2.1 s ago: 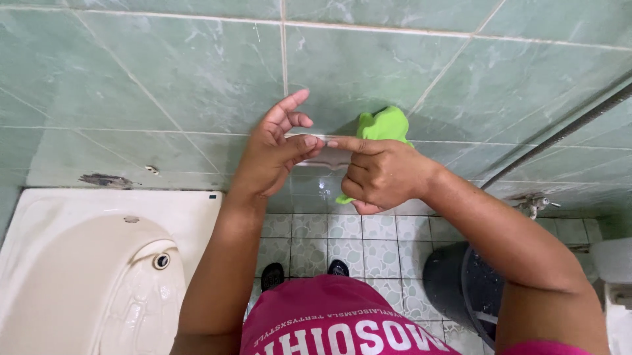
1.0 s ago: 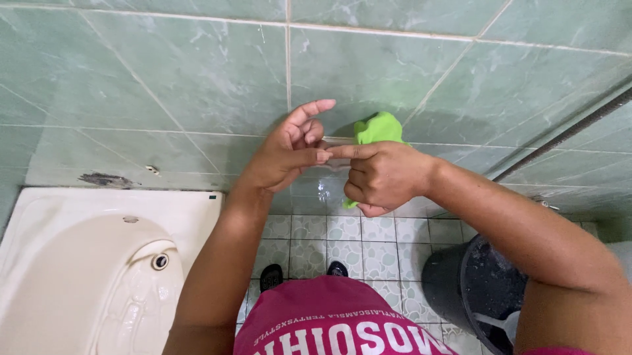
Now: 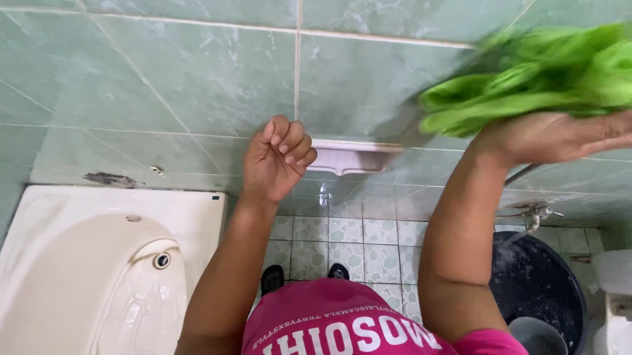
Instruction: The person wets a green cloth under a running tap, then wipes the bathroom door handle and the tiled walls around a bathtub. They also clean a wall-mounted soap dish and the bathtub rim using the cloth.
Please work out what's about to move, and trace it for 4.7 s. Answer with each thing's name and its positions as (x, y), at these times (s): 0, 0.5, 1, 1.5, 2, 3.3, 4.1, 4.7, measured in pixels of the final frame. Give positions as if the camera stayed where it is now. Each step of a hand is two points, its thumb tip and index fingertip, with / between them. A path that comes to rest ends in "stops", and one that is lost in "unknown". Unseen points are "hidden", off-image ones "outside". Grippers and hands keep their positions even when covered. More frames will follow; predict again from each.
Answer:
green cloth: (533, 81) (417, 35) (349, 48) (344, 48) (344, 48) (341, 48) (338, 49) (335, 50)
left hand: (275, 125)/(273, 143) (258, 127)/(265, 150) (297, 129)/(272, 108) (314, 120)/(285, 97) (315, 118)/(285, 97) (323, 142)/(303, 98) (314, 132)/(299, 73) (312, 133)/(295, 60)
right hand: (580, 103)/(629, 107) (340, 71)/(354, 22) (307, 92)/(299, 77) (316, 103)/(317, 108) (315, 103)/(312, 110) (314, 136)/(329, 134) (318, 120)/(330, 130) (315, 119)/(326, 127)

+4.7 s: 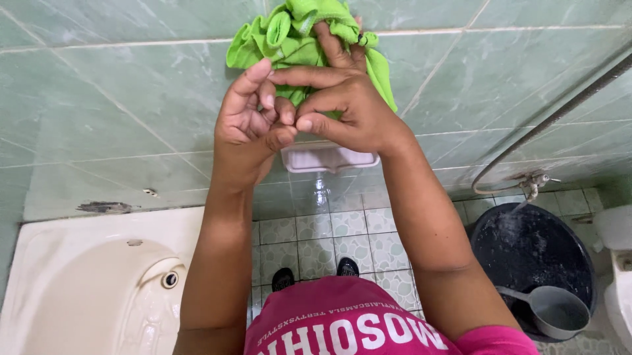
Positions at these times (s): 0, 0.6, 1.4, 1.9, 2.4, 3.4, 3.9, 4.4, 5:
green cloth: (304, 49) (307, 49) (584, 23) outside (466, 139) (469, 143) (489, 206) (569, 211) (538, 198)
left hand: (293, 138)/(264, 66) (292, 127)/(263, 65) (293, 127)/(283, 113) (388, 153)/(388, 135) (443, 113)/(454, 80) (447, 113)/(463, 84) (493, 228)/(510, 194) (568, 222)/(558, 203) (543, 210)/(528, 190)
right hand: (294, 124)/(307, 129) (296, 114)/(308, 121) (547, 24)/outside outside (448, 141)/(457, 134) (475, 134)/(500, 131) (507, 200)/(509, 197) (599, 184)/(588, 185) (573, 177)/(588, 172)

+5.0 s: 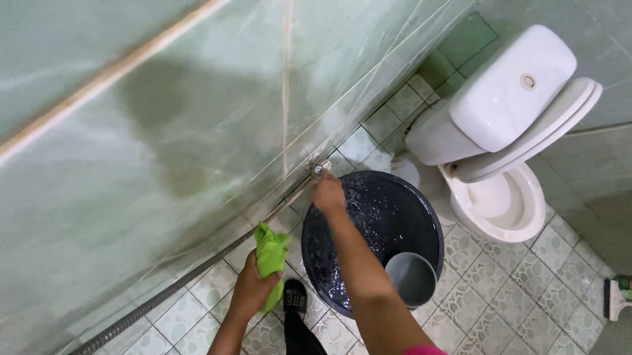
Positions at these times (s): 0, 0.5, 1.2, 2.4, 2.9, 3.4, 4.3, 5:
green cloth: (271, 258) (233, 251) (144, 267) hidden (86, 282) outside (214, 151) hidden
metal tap handle: (320, 170) (296, 185) stops
left hand: (277, 276)/(262, 251) (243, 321)/(240, 277) outside outside outside outside outside outside
right hand: (315, 186)/(327, 170) (269, 260)/(269, 229) (96, 302)/(111, 276) unknown

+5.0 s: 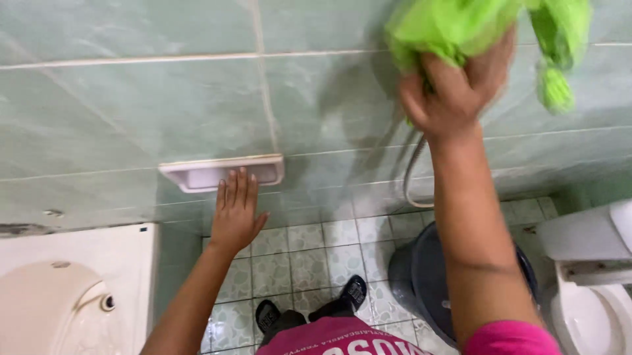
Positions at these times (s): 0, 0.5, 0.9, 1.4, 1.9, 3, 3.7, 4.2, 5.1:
green cloth: (479, 30) (314, 170) (346, 108) (387, 168) (198, 141) hidden (247, 176) (273, 203) (144, 196)
left hand: (268, 213)/(255, 177) (258, 216)/(237, 181) (248, 209)/(232, 173) (254, 208)/(226, 171) (244, 218)/(222, 177) (225, 233)/(213, 188) (220, 240)/(210, 196) (241, 241)/(223, 202) (148, 291)/(116, 262)
right hand: (406, 62)/(411, 56) (296, 180)/(303, 181) (305, 117)/(329, 105) (395, 161)/(405, 165) (190, 173)/(181, 152) unknown

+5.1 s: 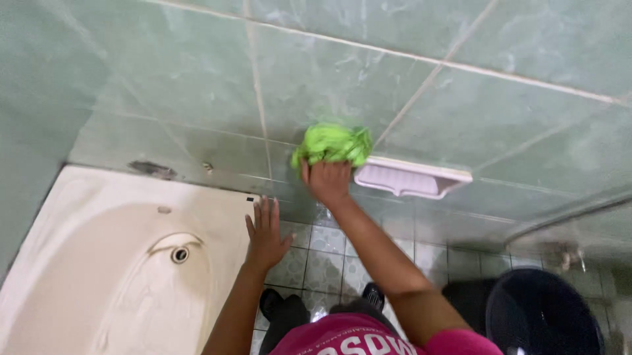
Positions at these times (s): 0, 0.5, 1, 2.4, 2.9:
green cloth: (333, 146) (219, 43) (200, 130) (126, 348) outside
left hand: (293, 235)/(276, 201) (282, 229)/(266, 189) (166, 241)/(142, 222) outside outside
right hand: (311, 159)/(323, 156) (211, 101)/(210, 74) (210, 145)/(207, 138) (117, 338)/(102, 333) outside

